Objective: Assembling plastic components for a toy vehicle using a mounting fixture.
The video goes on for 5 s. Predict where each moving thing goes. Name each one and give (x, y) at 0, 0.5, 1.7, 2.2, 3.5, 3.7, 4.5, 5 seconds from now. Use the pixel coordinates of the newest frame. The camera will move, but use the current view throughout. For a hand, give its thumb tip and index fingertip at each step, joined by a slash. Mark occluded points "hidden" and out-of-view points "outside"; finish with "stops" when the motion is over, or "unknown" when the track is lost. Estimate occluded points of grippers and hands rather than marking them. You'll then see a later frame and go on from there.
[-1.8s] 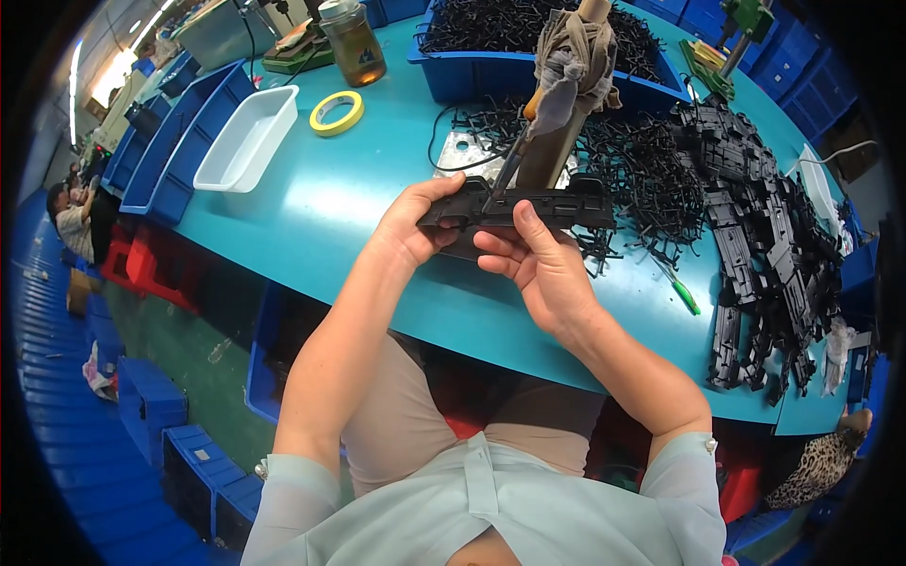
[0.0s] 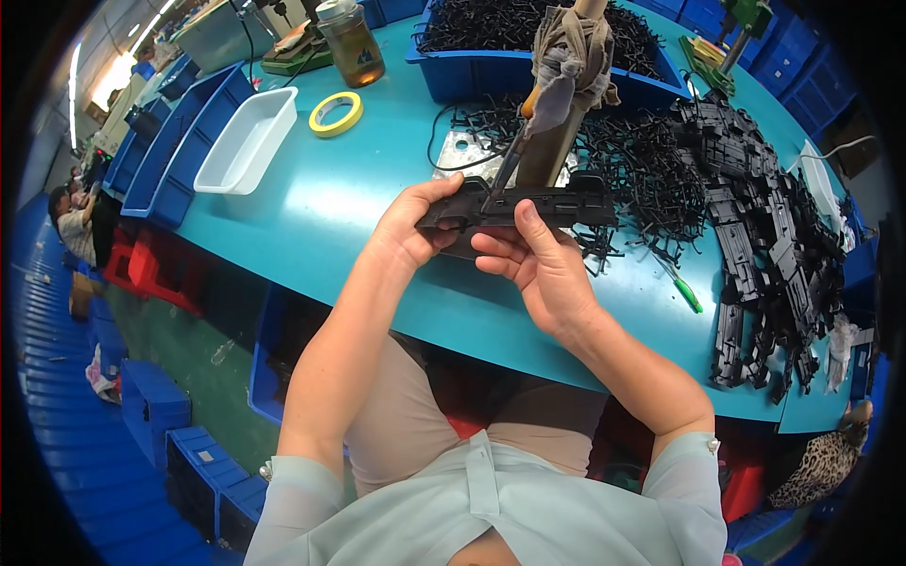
black plastic toy car chassis: (517, 208) (520, 209) (547, 345) (469, 401) (479, 439) (480, 437) (459, 409) (475, 371)
left hand: (457, 175)/(459, 186) (466, 177)/(479, 182) (452, 303)/(475, 288) (426, 329)/(438, 323) (452, 388)/(457, 394) (457, 386)/(462, 391) (436, 362)/(441, 345) (442, 305)/(455, 298)
right hand: (530, 200)/(496, 212) (533, 199)/(503, 207) (527, 340)/(524, 325) (508, 365)/(491, 361) (494, 384)/(503, 382) (494, 380)/(501, 380) (472, 369)/(474, 332) (514, 312)/(496, 299)

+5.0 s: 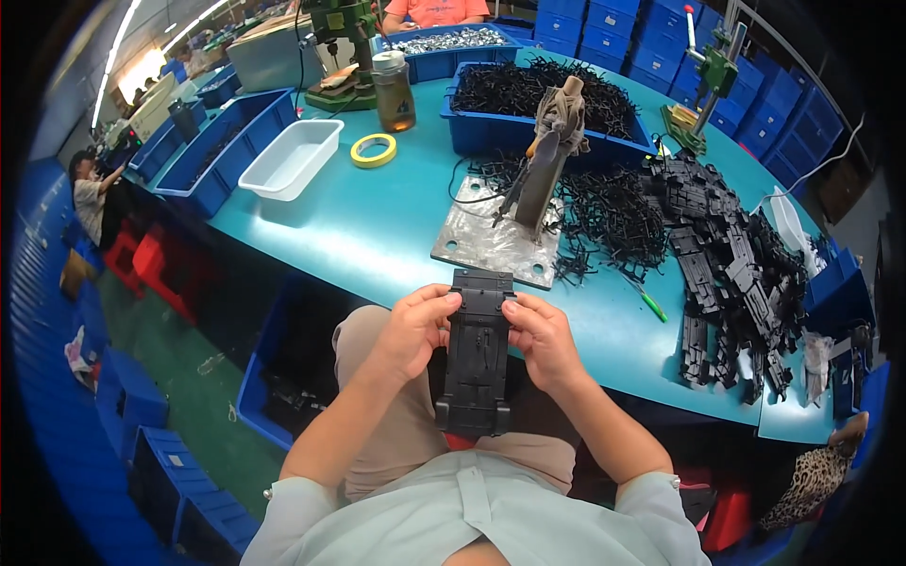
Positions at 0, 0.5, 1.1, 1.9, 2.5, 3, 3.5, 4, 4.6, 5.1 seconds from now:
black plastic toy car chassis: (477, 352) (476, 315) (485, 302) (488, 299) (489, 298) (489, 297) (490, 296) (482, 298) (470, 296) (474, 295)
left hand: (455, 295)/(464, 294) (464, 251)/(464, 255) (472, 241)/(477, 242) (476, 234)/(481, 239) (475, 233)/(481, 240) (476, 230)/(480, 238) (476, 229)/(481, 238) (466, 235)/(465, 244) (451, 230)/(456, 237) (451, 229)/(459, 235)
right hand: (511, 302)/(497, 295) (513, 267)/(505, 262) (524, 260)/(513, 254) (531, 254)/(517, 249) (531, 254)/(516, 249) (531, 253)/(517, 249) (533, 253)/(517, 249) (522, 253)/(513, 253) (508, 246)/(498, 246) (512, 244)/(502, 245)

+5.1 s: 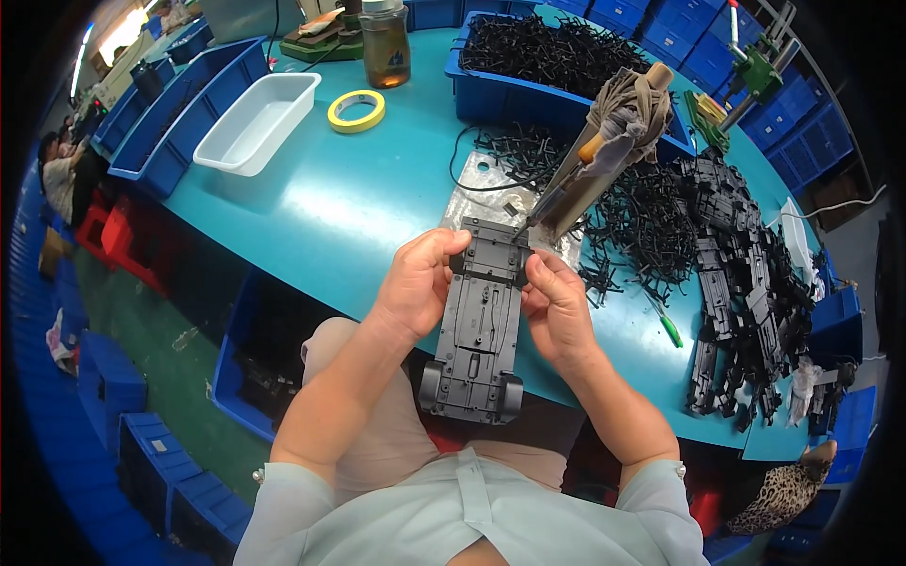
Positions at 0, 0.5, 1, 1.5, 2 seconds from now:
black plastic toy car chassis: (483, 317) (484, 318) (484, 317) (488, 316) (514, 321)
left hand: (459, 231)/(467, 239) (462, 234)/(468, 242) (458, 230)/(473, 239) (460, 228)/(476, 239) (479, 237)/(481, 248)
right hand: (535, 258)/(519, 253) (535, 259)/(520, 254) (535, 256)/(521, 256) (539, 256)/(526, 259) (551, 259)/(550, 264)

